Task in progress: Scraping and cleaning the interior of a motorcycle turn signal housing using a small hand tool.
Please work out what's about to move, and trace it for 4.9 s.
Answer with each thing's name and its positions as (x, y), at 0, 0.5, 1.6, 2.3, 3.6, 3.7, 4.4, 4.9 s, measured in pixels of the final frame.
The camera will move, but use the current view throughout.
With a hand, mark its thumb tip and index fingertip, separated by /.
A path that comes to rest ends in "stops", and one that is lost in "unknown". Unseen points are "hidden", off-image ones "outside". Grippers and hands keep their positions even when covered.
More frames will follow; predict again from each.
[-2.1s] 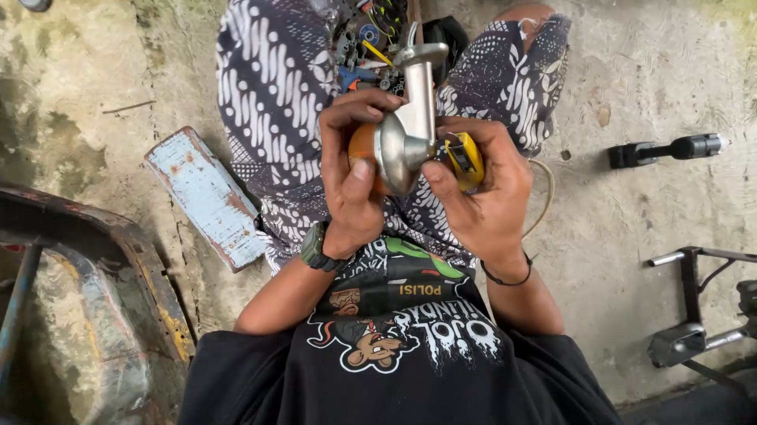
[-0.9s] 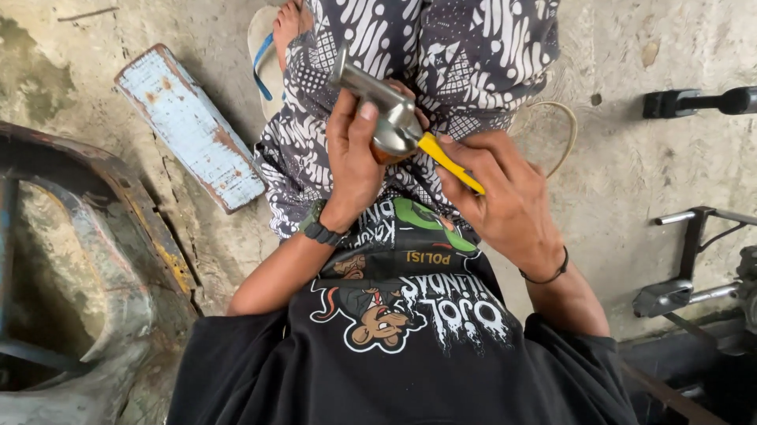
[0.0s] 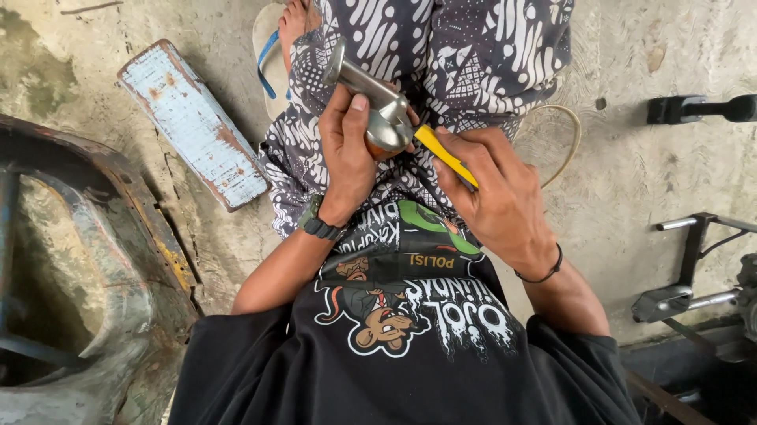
silver turn signal housing with amber lens: (380, 116) (376, 113) (371, 117) (365, 101) (369, 114) stops
yellow utility knife: (446, 157) (443, 153) (437, 157) (438, 134) (423, 146) (413, 156) (412, 151) (419, 142)
left hand: (364, 99)/(386, 84) (360, 99)/(379, 83) (338, 103)/(373, 83) (356, 126)/(364, 63) (407, 107)/(373, 76) (403, 103)/(371, 74) stops
right hand: (437, 163)/(440, 134) (432, 160)/(438, 131) (429, 163)/(433, 135) (431, 141)/(433, 112) (423, 159)/(421, 124) (416, 169)/(413, 135) (415, 169)/(413, 134) (423, 158)/(420, 123)

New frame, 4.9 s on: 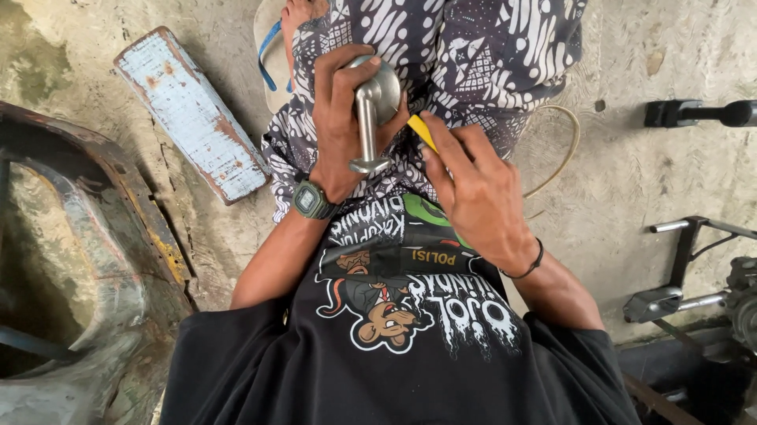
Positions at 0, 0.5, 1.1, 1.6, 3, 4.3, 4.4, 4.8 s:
yellow utility knife: (425, 135) (418, 143) (423, 137) (419, 140) (434, 124) (447, 97) (449, 96) (445, 104)
left hand: (407, 93)/(375, 61) (407, 92)/(375, 60) (407, 93)/(375, 62) (408, 92)/(376, 61) (407, 112)/(372, 68) (410, 103)/(371, 63) (409, 101)/(373, 65) (416, 99)/(371, 59)
right hand: (428, 151)/(425, 116) (420, 160)/(419, 124) (425, 155)/(423, 119) (423, 155)/(419, 120) (426, 133)/(426, 102) (409, 84)/(420, 86) (410, 81)/(423, 85) (403, 86)/(418, 87)

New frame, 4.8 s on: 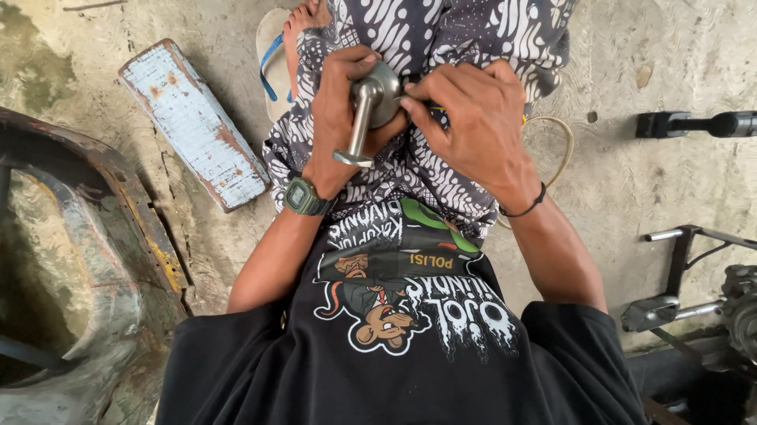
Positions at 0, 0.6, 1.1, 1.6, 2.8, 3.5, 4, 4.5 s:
yellow utility knife: (440, 111) (439, 113) (439, 110) (438, 107) (439, 112) (453, 122) (462, 130) (464, 127)
left hand: (413, 106)/(370, 67) (414, 109)/(370, 67) (411, 103)/(370, 67) (412, 100)/(367, 67) (415, 95)/(366, 63) (406, 89)/(366, 60) stops
right hand: (400, 93)/(414, 95) (397, 98)/(412, 100) (400, 91)/(412, 92) (399, 90)/(414, 97) (406, 99)/(416, 100) (394, 103)/(411, 111) (394, 110)/(410, 115) (397, 101)/(413, 105)

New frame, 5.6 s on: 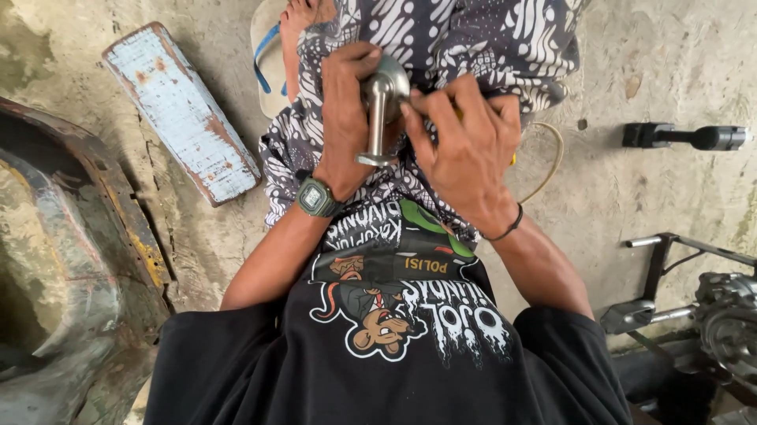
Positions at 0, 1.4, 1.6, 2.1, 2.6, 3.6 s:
yellow utility knife: (461, 120) (453, 108) (458, 87) (453, 84) (455, 89) (469, 91)
left hand: (408, 86)/(372, 58) (423, 102)/(378, 63) (420, 111)/(382, 61) (418, 122)/(380, 68) (416, 122)/(380, 71) (420, 116)/(382, 63)
right hand: (404, 102)/(424, 107) (417, 88)/(432, 90) (418, 69)/(431, 75) (412, 71)/(425, 75) (410, 75)/(428, 84) (406, 77)/(425, 79)

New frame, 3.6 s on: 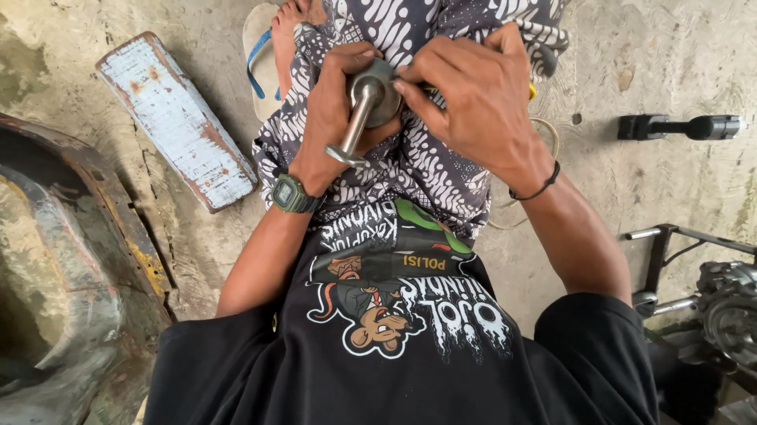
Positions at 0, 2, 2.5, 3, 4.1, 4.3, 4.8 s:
silver turn signal housing with amber lens: (371, 100) (404, 88) (392, 99) (352, 77) (402, 145) (398, 150) (407, 107)
yellow utility knife: (455, 87) hidden hidden hidden (478, 148) (472, 153) (500, 109)
left hand: (408, 114)/(368, 63) (457, 102)/(402, 29) (451, 102)/(380, 23) (422, 121)/(314, 10) (403, 119)/(420, 123) (393, 123)/(411, 124) (392, 67)/(424, 76)
right hand: (393, 76)/(412, 77) outside unknown

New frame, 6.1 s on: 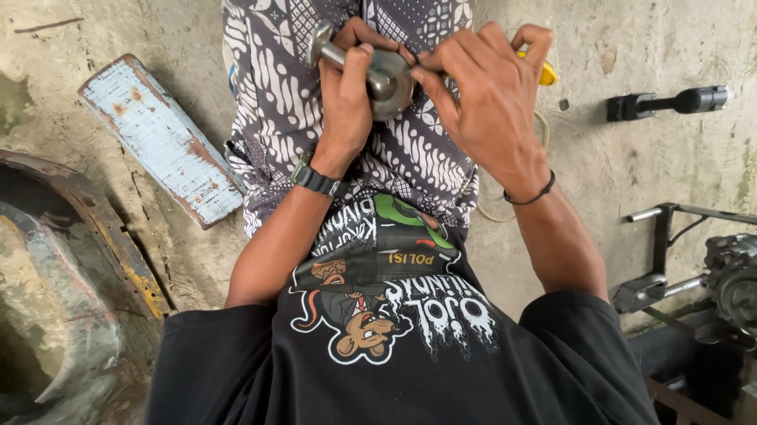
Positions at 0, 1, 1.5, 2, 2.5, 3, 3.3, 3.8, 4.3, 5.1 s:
left hand: (369, 43)/(384, 48) (366, 42)/(383, 48) (368, 46)/(384, 50) (369, 50)/(391, 54) stops
right hand: (408, 63)/(431, 67) (409, 64)/(430, 70) (411, 55)/(430, 59) (413, 62)/(431, 71) (411, 58)/(428, 63) (405, 70)/(428, 71) (405, 68)/(430, 71) (405, 66)/(431, 66) (402, 80)/(426, 79) (408, 68)/(432, 71)

